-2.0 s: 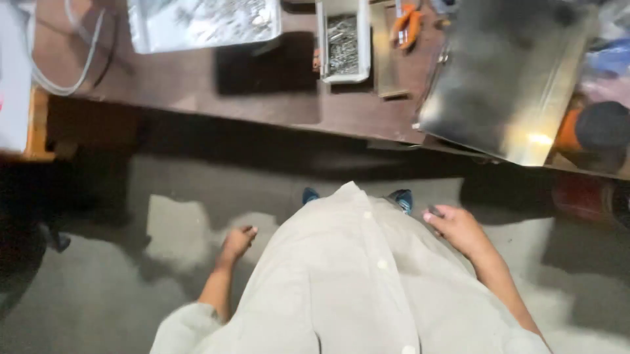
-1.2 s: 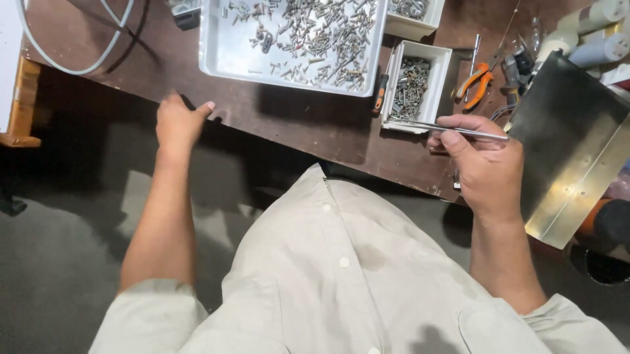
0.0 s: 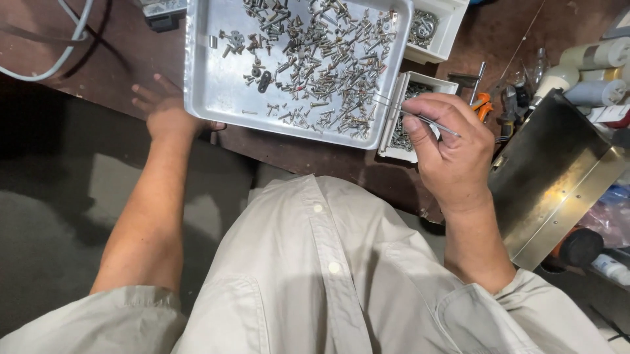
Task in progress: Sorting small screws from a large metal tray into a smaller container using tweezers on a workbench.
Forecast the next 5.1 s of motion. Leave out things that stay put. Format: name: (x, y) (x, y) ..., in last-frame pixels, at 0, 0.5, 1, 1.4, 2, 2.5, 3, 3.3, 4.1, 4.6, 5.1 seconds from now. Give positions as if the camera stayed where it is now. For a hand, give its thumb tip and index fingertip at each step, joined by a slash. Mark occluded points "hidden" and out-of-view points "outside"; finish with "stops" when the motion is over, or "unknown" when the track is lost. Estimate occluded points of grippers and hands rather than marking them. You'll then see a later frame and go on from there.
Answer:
metal tweezers: (418, 117) (421, 111) (414, 112) (412, 110) (420, 111) (463, 100) (427, 93) (429, 91) (412, 94) (412, 97) (422, 95)
right hand: (408, 116)/(406, 107) (411, 109)/(411, 104) (405, 109)/(406, 104) (401, 105)/(401, 103) (412, 102)/(411, 99) (464, 99)/(460, 93) (421, 88)/(424, 82) (416, 85)/(416, 82) (404, 88)/(404, 83) (405, 91)/(406, 89) (414, 89)/(414, 86)

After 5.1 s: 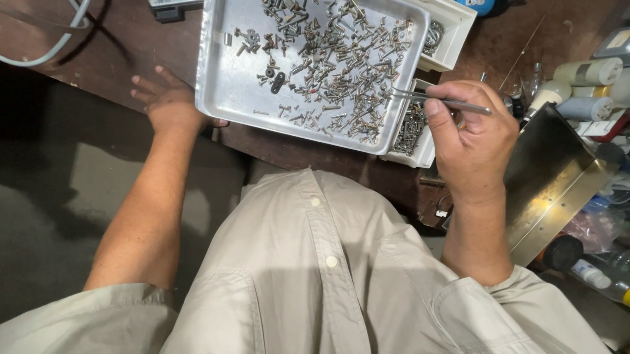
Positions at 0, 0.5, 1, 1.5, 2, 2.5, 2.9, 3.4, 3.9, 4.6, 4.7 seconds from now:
metal tweezers: (441, 101) (432, 101) (441, 98) (463, 88) (467, 96) (453, 89) (438, 96) (440, 96) (478, 105) (493, 104) (476, 106)
right hand: (434, 95)/(433, 92) (422, 98)/(422, 95) (426, 91)/(427, 90) (482, 88)/(481, 85) (480, 98)/(480, 97) (455, 84)/(455, 82) (426, 90)/(428, 85) (430, 91)/(433, 87) (484, 101)/(482, 97) (495, 102)/(498, 99) (474, 101)/(479, 96)

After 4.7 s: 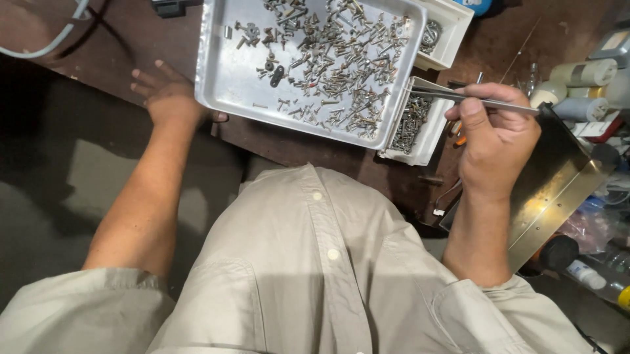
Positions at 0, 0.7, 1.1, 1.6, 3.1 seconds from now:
metal tweezers: (472, 100) (408, 92) (403, 93) (405, 93) (422, 97)
right hand: (470, 95)/(475, 91) (399, 89)/(403, 85) (396, 89)/(399, 83) (394, 91)/(396, 87) (413, 92)/(416, 87)

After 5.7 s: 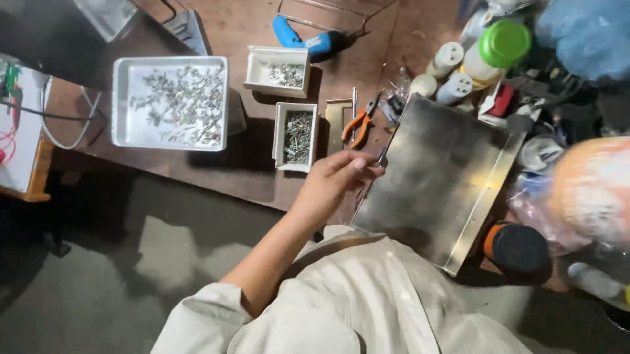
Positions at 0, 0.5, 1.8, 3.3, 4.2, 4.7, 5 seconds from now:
metal tweezers: (382, 155) hidden hidden (181, 175) (155, 126) (142, 112) (139, 111)
round cardboard tub of screws: (602, 197) (285, 244) (148, 247) (143, 149) stops
round cardboard lid: (569, 187) (311, 258) (149, 170) (130, 120) stops
left hand: (363, 164)/(372, 163) (277, 196)/(290, 202) (99, 231)/(134, 204) (114, 151)/(124, 149) (140, 173)/(105, 151) (132, 171)/(107, 153) (126, 173)/(108, 153)
right hand: (527, 249)/(544, 226) (316, 272)/(331, 259) (177, 200)/(190, 185) (173, 177)/(187, 174) (151, 125)/(154, 121) (134, 114)/(141, 106) (136, 115)/(144, 109)

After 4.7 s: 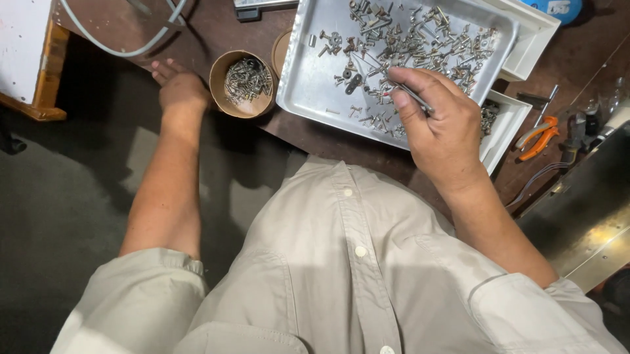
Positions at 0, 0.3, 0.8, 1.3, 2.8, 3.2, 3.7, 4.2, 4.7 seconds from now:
metal tweezers: (406, 90) (404, 89) (444, 91) (450, 83) (482, 75) (457, 68) (457, 65) (563, 54) (615, 38)
left hand: (202, 99)/(165, 61) (193, 99)/(165, 61) (192, 92)/(166, 62) stops
right hand: (397, 92)/(395, 73) (406, 97)/(403, 83) (437, 96)/(433, 85) (450, 85)/(449, 75) (487, 70)/(485, 66) (463, 66)/(462, 62) (462, 64)/(465, 62) (583, 55)/(583, 49) outside/(628, 41)

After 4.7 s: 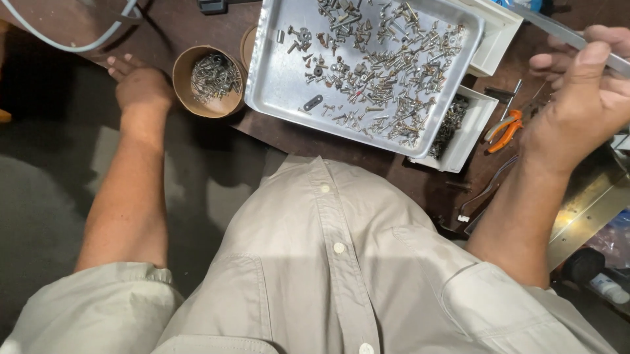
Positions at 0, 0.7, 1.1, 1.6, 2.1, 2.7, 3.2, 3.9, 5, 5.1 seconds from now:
metal tweezers: (571, 37) (430, 73) (435, 76) (445, 74) (434, 86) (453, 69) (446, 69) (428, 61) stops
right hand: (586, 44)/(582, 40) (438, 72)/(435, 66) (442, 74)/(438, 69) (451, 70)/(448, 66) (437, 83)/(434, 80) (459, 66)/(454, 62) (447, 67)/(444, 61) (431, 59)/(430, 55) (433, 55)/(434, 52) (433, 53)/(434, 51)

